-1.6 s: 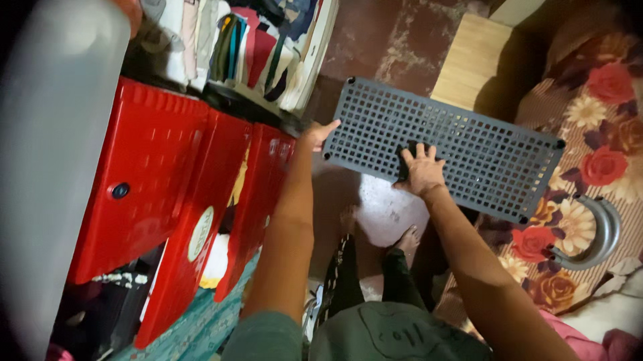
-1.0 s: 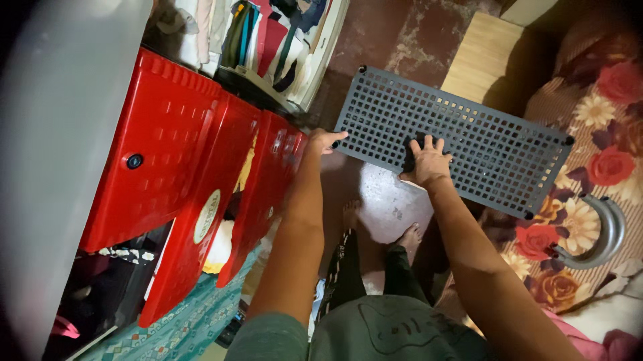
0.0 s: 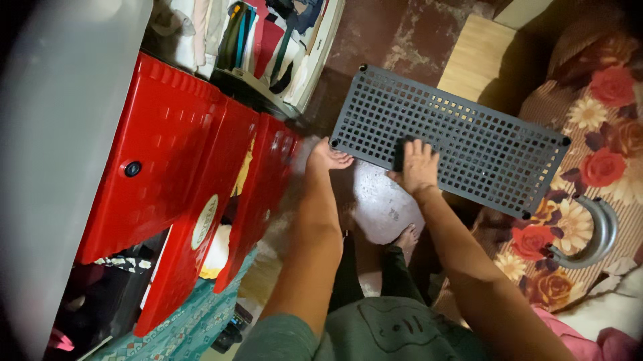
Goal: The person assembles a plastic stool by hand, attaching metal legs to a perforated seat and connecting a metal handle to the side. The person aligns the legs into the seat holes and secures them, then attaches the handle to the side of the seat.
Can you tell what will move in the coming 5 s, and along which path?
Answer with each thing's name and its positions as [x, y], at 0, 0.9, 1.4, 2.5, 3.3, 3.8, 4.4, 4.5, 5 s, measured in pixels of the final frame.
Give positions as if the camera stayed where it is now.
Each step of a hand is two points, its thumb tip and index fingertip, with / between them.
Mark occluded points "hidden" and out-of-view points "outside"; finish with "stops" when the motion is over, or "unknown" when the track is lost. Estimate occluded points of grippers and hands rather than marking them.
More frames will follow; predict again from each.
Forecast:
dark gray perforated plastic seat panel: [448, 141] [453, 140] [453, 142] [456, 143] [462, 143] [458, 142] [455, 146] [453, 146] [443, 140]
left hand: [332, 136]/[345, 148] [337, 135]/[350, 128] [339, 137]/[350, 131] [342, 138]/[347, 141] [341, 137]/[353, 133] [337, 136]/[350, 131] [334, 133]/[348, 126] [332, 133]/[345, 128] [312, 127]/[333, 119]
right hand: [388, 177]/[409, 146] [377, 164]/[380, 146] [383, 167]/[378, 148] [375, 152]/[372, 156] [375, 154]/[373, 152] [373, 154]/[369, 149] [447, 176]/[442, 167] [460, 181]/[454, 172] [479, 185]/[465, 169]

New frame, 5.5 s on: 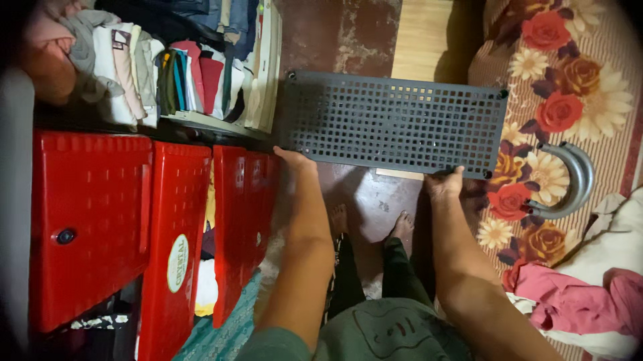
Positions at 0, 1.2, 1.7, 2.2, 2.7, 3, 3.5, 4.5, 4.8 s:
dark gray perforated plastic seat panel: [393, 124] [386, 125] [388, 130] [376, 134] [372, 127] [373, 126] [372, 127] [368, 134] [368, 134]
left hand: [274, 150]/[287, 142] [265, 144]/[281, 131] [264, 147]/[277, 144] [339, 175]/[350, 183] [424, 166]/[425, 167] [423, 171]/[423, 170] [436, 179]/[437, 170] [444, 174]/[442, 187] [470, 114]/[466, 112]
right hand: [465, 163]/[446, 147] [479, 160]/[471, 162] [471, 167]/[468, 169] [472, 171]/[461, 169] [467, 173]/[453, 174] [458, 167]/[456, 169] [460, 167]/[448, 165] [459, 175]/[447, 166] [449, 173]/[443, 166]

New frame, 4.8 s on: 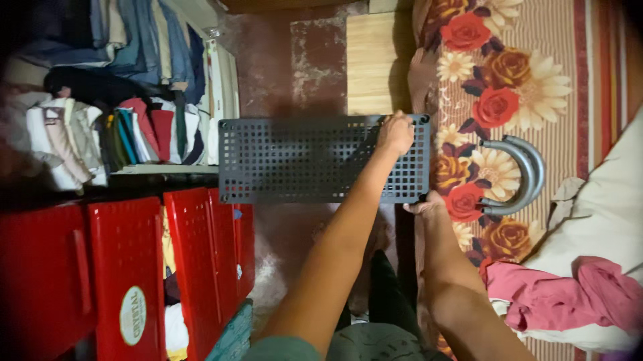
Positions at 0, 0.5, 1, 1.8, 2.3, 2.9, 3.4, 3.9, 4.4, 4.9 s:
dark gray perforated plastic seat panel: [323, 159] [321, 163] [321, 166] [301, 182] [282, 184] [278, 190] [285, 197] [294, 188] stops
left hand: [412, 125]/[410, 122] [438, 127]/[428, 114] [437, 128]/[421, 111] [409, 137]/[395, 143] [380, 139]/[375, 148] [373, 142]/[368, 149] [387, 158]/[379, 160] [400, 160]/[389, 162] [401, 155]/[386, 156] [396, 139]/[381, 142]
right hand: [417, 182]/[409, 176] [418, 178]/[406, 175] [437, 167]/[429, 176] [403, 135]/[394, 143] [375, 133]/[369, 144] [374, 134]/[366, 141] [386, 143]/[377, 148] [387, 145]/[378, 148] [390, 145]/[382, 148] [372, 200]/[364, 202]

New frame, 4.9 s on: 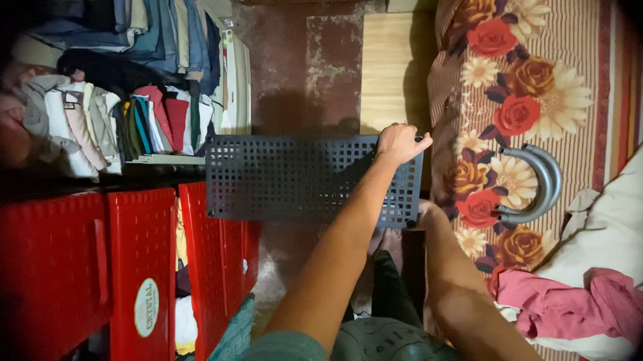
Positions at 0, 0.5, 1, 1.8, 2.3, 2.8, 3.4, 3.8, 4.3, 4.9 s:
dark gray perforated plastic seat panel: [313, 180] [313, 169] [312, 160] [312, 149] [310, 150] [319, 152] [326, 149] stops
left hand: [429, 137]/[410, 140] [428, 126]/[412, 127] [425, 139]/[427, 120] [421, 186]/[414, 180] [417, 184]/[410, 182] [425, 188]/[417, 186] [437, 183]/[428, 182] [440, 185]/[431, 182] [436, 185]/[428, 184] [444, 182]/[436, 179]
right hand: [394, 198]/[386, 200] [390, 195]/[381, 197] [391, 185]/[383, 188] [406, 171]/[393, 170] [407, 174]/[391, 173] [428, 154]/[419, 169] [441, 150]/[432, 164] [441, 151]/[434, 166] [440, 152]/[433, 166] [457, 146]/[440, 146]

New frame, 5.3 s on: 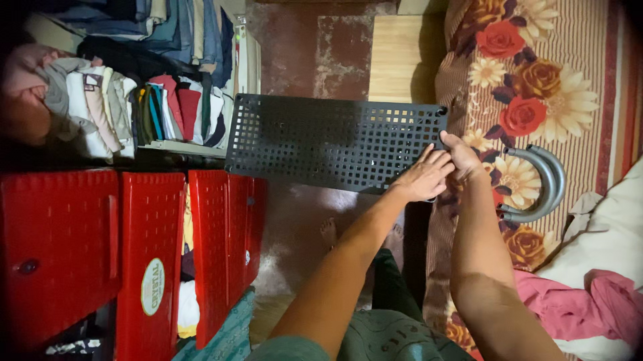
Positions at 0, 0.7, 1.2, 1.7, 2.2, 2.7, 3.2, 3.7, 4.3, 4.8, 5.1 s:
dark gray perforated plastic seat panel: [336, 145] [347, 144] [350, 148] [361, 151] [373, 155] [373, 151] [371, 151] [369, 148] stops
left hand: [442, 184]/[450, 168] [373, 152]/[372, 129] [303, 152]/[296, 134] [255, 137]/[247, 133] [269, 102]/[271, 105] [270, 95]/[272, 102] [266, 98]/[269, 104] [262, 98]/[266, 103] [262, 99]/[264, 104] [257, 99]/[261, 105] [256, 98]/[255, 120]
right hand: [444, 133]/[433, 140] [459, 126]/[446, 139] [463, 125]/[466, 131] [475, 130]/[482, 133] [487, 138]/[486, 141] [489, 135]/[485, 139] [486, 131]/[484, 137] [483, 126]/[483, 132] [479, 131]/[492, 128] [480, 125]/[488, 125] [481, 126]/[482, 128]

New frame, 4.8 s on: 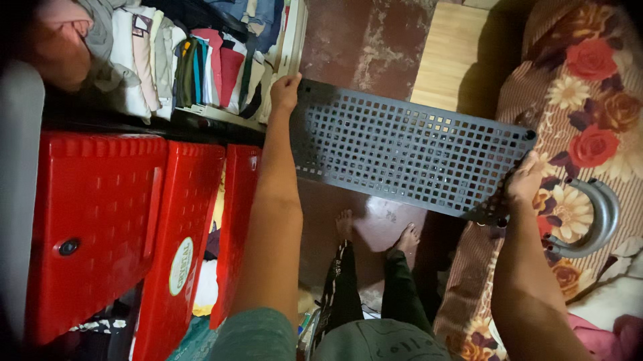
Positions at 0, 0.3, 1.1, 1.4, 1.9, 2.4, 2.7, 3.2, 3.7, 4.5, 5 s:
dark gray perforated plastic seat panel: [408, 151] [407, 151] [380, 156] [383, 160] [379, 159] [396, 145] [416, 134] [425, 125] [498, 128] [559, 126] [575, 98]
left hand: [298, 74]/[299, 82] [298, 74]/[290, 97] [290, 57]/[277, 71] [296, 51]/[286, 63] [283, 46]/[275, 59] [351, 65]/[343, 38] [422, 112]/[420, 82] [433, 161]/[444, 136] [468, 192]/[466, 175] [474, 187]/[469, 174] [468, 194]/[468, 187]
right hand: [534, 150]/[537, 150] [535, 151]/[530, 152] [497, 174]/[480, 178] [493, 186]/[472, 187] [491, 191]/[472, 187] [499, 196]/[480, 191] [510, 202]/[490, 192] [505, 211]/[483, 197] [515, 228]/[497, 205] [527, 214]/[525, 202] [550, 175]/[549, 164]

